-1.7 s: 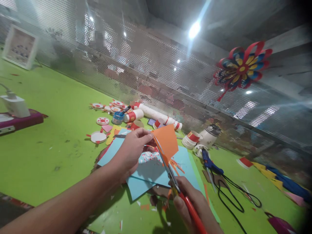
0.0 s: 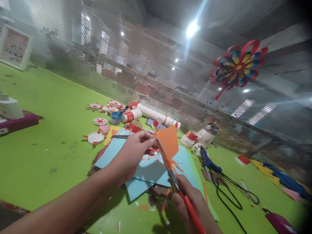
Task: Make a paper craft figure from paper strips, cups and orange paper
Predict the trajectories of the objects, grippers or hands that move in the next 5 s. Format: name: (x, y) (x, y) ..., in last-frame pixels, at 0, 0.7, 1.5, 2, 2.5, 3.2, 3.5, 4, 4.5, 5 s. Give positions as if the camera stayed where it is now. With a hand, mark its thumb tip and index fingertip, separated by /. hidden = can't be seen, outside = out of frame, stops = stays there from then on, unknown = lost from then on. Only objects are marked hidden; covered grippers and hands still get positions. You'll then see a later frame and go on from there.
red and yellow handled scissors: (175, 183) (177, 183) (176, 182) (177, 183) (178, 183) (179, 183) (179, 181) (164, 171) (166, 175) (166, 175)
orange paper sheet: (168, 141) (167, 142) (171, 143) (171, 143) (175, 144) (172, 148) (170, 200) stops
narrow orange paper cutout: hidden hidden hidden hidden hidden hidden (162, 160) (160, 148) (162, 151) (165, 148)
right hand: (171, 193)/(167, 186) (176, 191)/(167, 185) (174, 190)/(167, 183) (174, 190)/(168, 183) (173, 191)/(169, 184) (176, 191)/(169, 182) (173, 185)/(170, 182) (166, 178)/(164, 170) (171, 163)/(166, 163) (175, 158)/(170, 158)

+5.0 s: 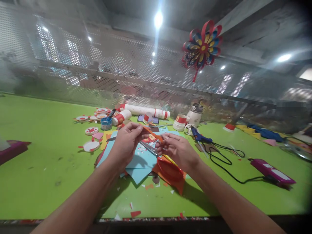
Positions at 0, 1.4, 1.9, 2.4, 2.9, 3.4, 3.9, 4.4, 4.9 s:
narrow orange paper cutout: (152, 133) (160, 145) (163, 146) (167, 145) (165, 143) (160, 153) (169, 153) (163, 156) (160, 152)
left hand: (145, 126)/(143, 129) (158, 149)/(158, 152) (162, 151)/(158, 156) (161, 156)/(157, 161) (162, 142)/(161, 142) (168, 149)/(161, 155) (171, 157)/(169, 160) (164, 151)/(170, 152) (166, 147)/(164, 150)
right hand: (163, 138)/(159, 140) (163, 147)/(160, 135) (169, 142)/(167, 132) (175, 138)/(173, 129) (172, 138)/(170, 129) (171, 141)/(167, 131) (174, 158)/(170, 152) (170, 149)/(170, 150) (173, 134)/(170, 144)

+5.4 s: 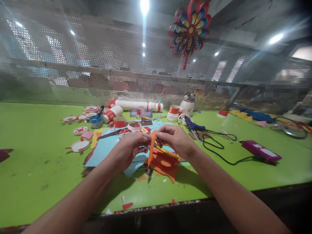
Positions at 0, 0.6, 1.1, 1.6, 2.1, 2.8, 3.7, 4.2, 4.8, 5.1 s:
narrow orange paper cutout: (152, 147) (151, 146) (152, 146) (152, 151) (145, 138) (128, 131) (141, 146) (131, 160) (138, 168) (140, 167)
left hand: (150, 139)/(154, 141) (154, 140)/(150, 143) (153, 141)/(153, 143) (157, 145)/(154, 147) (147, 134)/(144, 139) (129, 122)/(126, 124) (146, 141)/(142, 140) (137, 158)/(135, 158) (142, 159)/(141, 160) (139, 158)/(136, 166)
right hand: (156, 135)/(158, 138) (161, 123)/(158, 135) (153, 136)/(155, 139) (153, 139)/(155, 140) (144, 146)/(149, 150) (155, 134)/(158, 140) (161, 154)/(158, 150) (160, 144)/(158, 146) (146, 164)/(138, 157) (146, 164)/(138, 158)

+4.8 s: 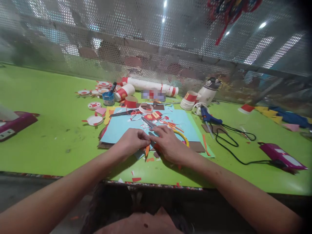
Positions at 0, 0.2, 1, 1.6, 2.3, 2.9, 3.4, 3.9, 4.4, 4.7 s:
left hand: (152, 143)/(150, 143) (150, 142)/(146, 148) unknown
right hand: (155, 147)/(148, 140) (155, 147)/(148, 140) (181, 120)/(175, 116) (154, 146)/(152, 143) (155, 144)/(155, 142) (155, 104)/(154, 108) unknown

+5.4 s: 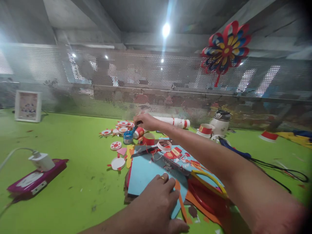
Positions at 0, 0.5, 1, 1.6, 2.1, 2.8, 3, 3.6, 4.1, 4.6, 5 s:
blue and black pen: (135, 128) (133, 128) (137, 128) (141, 126) (138, 128) (137, 131) (141, 129) (223, 143) (218, 153) (214, 154) (209, 160)
left hand: outside/(178, 202) outside/(178, 202) outside/(178, 204) outside/(177, 203) outside/(177, 202) (182, 212)/(175, 197) (181, 212)/(175, 197) (180, 210)/(175, 197) (181, 210)/(178, 207) (182, 203)/(177, 207) (184, 206)/(178, 208)
right hand: (139, 125)/(134, 127) (137, 126)/(135, 130) (141, 125)/(137, 126) (145, 121)/(144, 123) (142, 126)/(139, 127) (143, 131)/(138, 135) (148, 128)/(144, 131) (234, 138)/(233, 133) (224, 143)/(225, 146) (218, 144)/(222, 151) (215, 153)/(214, 155)

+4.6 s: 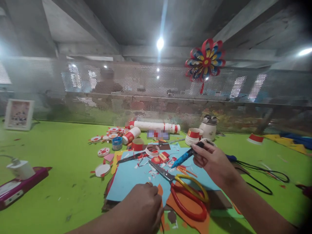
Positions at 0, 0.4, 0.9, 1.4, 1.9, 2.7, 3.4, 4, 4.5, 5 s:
blue and black pen: (187, 155) (183, 162) (177, 169) (173, 175) (172, 175) (171, 176) (171, 174) (175, 172) (171, 176) (170, 177)
right hand: (193, 145)/(197, 152) (189, 154)/(190, 156) (180, 165)/(180, 167) (173, 173)/(173, 171) (172, 173)/(172, 171) (171, 172)/(172, 173) (170, 171)/(171, 172) (177, 167)/(179, 168) (171, 173)/(172, 174) (170, 174)/(171, 174)

